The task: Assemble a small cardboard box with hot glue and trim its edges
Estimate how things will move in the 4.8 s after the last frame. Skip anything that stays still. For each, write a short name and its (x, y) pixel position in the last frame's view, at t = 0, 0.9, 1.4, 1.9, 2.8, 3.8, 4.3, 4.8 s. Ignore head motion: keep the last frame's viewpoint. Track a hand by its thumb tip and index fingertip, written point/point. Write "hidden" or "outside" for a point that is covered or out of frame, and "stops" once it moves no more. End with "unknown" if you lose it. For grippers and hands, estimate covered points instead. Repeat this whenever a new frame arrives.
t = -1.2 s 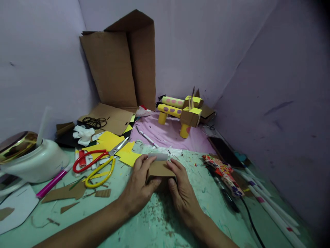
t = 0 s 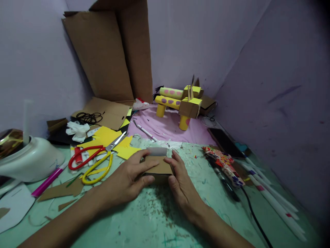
small brown cardboard box: (158, 167) (160, 168) (161, 174) (160, 173) (163, 172) (161, 170) (161, 172) (162, 173)
left hand: (153, 178)/(161, 163) (163, 177)/(150, 149) (157, 190)/(150, 153) (152, 187)/(156, 156) (159, 183)/(157, 153) (159, 183)/(156, 151) (157, 188)/(153, 149) (155, 189)/(156, 154)
right hand: (167, 177)/(163, 160) (169, 166)/(168, 149) (167, 170)/(167, 155) (161, 180)/(164, 156) (170, 198)/(165, 154) (173, 174)/(167, 147) (171, 170)/(168, 148) (167, 193)/(165, 151)

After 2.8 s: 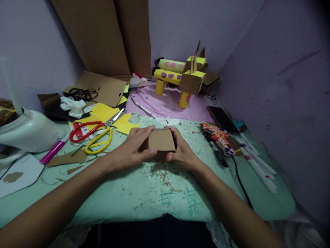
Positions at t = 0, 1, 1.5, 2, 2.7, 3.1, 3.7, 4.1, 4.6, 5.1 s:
small brown cardboard box: (160, 143) (158, 141) (159, 143) (160, 144) (160, 144) (159, 144) (162, 132) (162, 133) (161, 138) (164, 139)
left hand: (157, 150)/(155, 127) (157, 152)/(154, 126) (155, 156)/(151, 124) (153, 157)/(154, 128) (152, 158)/(155, 128) (152, 159)/(153, 125) (159, 129)/(158, 132) (157, 123)/(155, 138) (154, 139)/(156, 121) (156, 142)/(149, 121)
right hand: (167, 161)/(163, 128) (170, 142)/(166, 122) (169, 139)/(166, 122) (164, 158)/(163, 124) (159, 163)/(171, 124) (159, 164)/(165, 126) unknown

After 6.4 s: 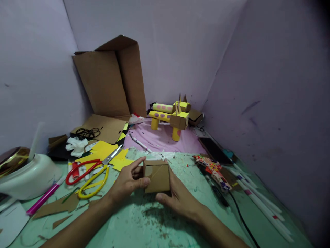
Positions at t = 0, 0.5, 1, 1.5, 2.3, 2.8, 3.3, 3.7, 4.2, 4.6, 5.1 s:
small brown cardboard box: (157, 176) (157, 176) (155, 174) (151, 172) (158, 174) (160, 173) (161, 175) (162, 179) (158, 187) stops
left hand: (150, 179)/(145, 158) (150, 178)/(146, 157) (151, 185)/(145, 157) (146, 175)/(143, 158) (148, 168)/(159, 174) (147, 166)/(162, 180) (151, 171)/(163, 181) (155, 176)/(154, 169) (150, 180)/(146, 163) (153, 190)/(154, 165) (155, 190)/(155, 166)
right hand: (155, 199)/(155, 160) (153, 194)/(157, 159) (154, 192)/(160, 158) (154, 195)/(157, 160) (161, 188)/(160, 158) (162, 186)/(163, 158) (166, 187)/(163, 159) (165, 192)/(163, 162) (160, 204)/(157, 170) stops

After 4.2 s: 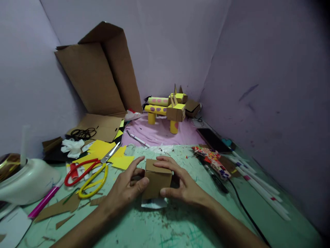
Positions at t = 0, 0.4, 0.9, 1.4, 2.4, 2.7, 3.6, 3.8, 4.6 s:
small brown cardboard box: (157, 181) (157, 183) (155, 183) (156, 183) (156, 174) (156, 173) (154, 173) stops
left hand: (148, 175)/(144, 158) (152, 184)/(152, 160) (153, 185)/(153, 160) (155, 187)/(154, 164) (154, 191)/(151, 163) (156, 191)/(152, 164) (150, 195)/(148, 164) (151, 194)/(148, 164) (152, 195)/(150, 166)
right hand: (159, 198)/(154, 165) (160, 197)/(154, 166) (158, 196)/(153, 164) (160, 197)/(154, 164) (154, 193)/(165, 149) (154, 191)/(166, 149) (155, 195)/(162, 159) (155, 196)/(161, 158) (156, 192)/(163, 157)

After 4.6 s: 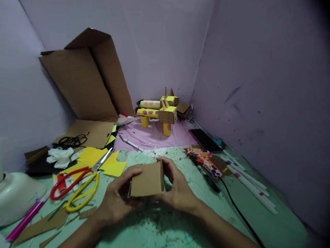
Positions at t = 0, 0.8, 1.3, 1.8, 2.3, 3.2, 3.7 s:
small brown cardboard box: (147, 180) (147, 179) (147, 179) (146, 181) (147, 181) (149, 188) (155, 183)
left hand: (145, 202)/(141, 172) (146, 201)/(142, 169) (147, 202)/(143, 169) (138, 200)/(142, 169) (137, 197)/(141, 166) (134, 204)/(141, 186) (138, 208)/(150, 197)
right hand: (148, 198)/(155, 161) (152, 195)/(155, 154) (154, 186)/(156, 156) (156, 186)/(153, 162) (155, 185)/(154, 161) (170, 189)/(160, 152) (155, 217)/(154, 157)

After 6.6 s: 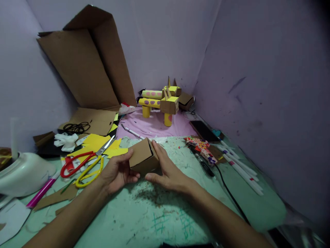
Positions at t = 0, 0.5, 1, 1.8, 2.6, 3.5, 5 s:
small brown cardboard box: (144, 156) (143, 158) (145, 164) (146, 163) (145, 160) (145, 167) (143, 167)
left hand: (136, 152)/(142, 153) (138, 154)/(141, 154) (136, 153)/(146, 162) (138, 151)/(146, 159) (137, 153)/(143, 154) (132, 167)/(140, 150) (137, 175)/(139, 158)
right hand: (142, 183)/(150, 139) (144, 176)/(151, 141) (157, 161)/(153, 141) (155, 165)/(153, 143) (156, 166)/(155, 141) (149, 169)/(152, 150) (151, 158)/(149, 159)

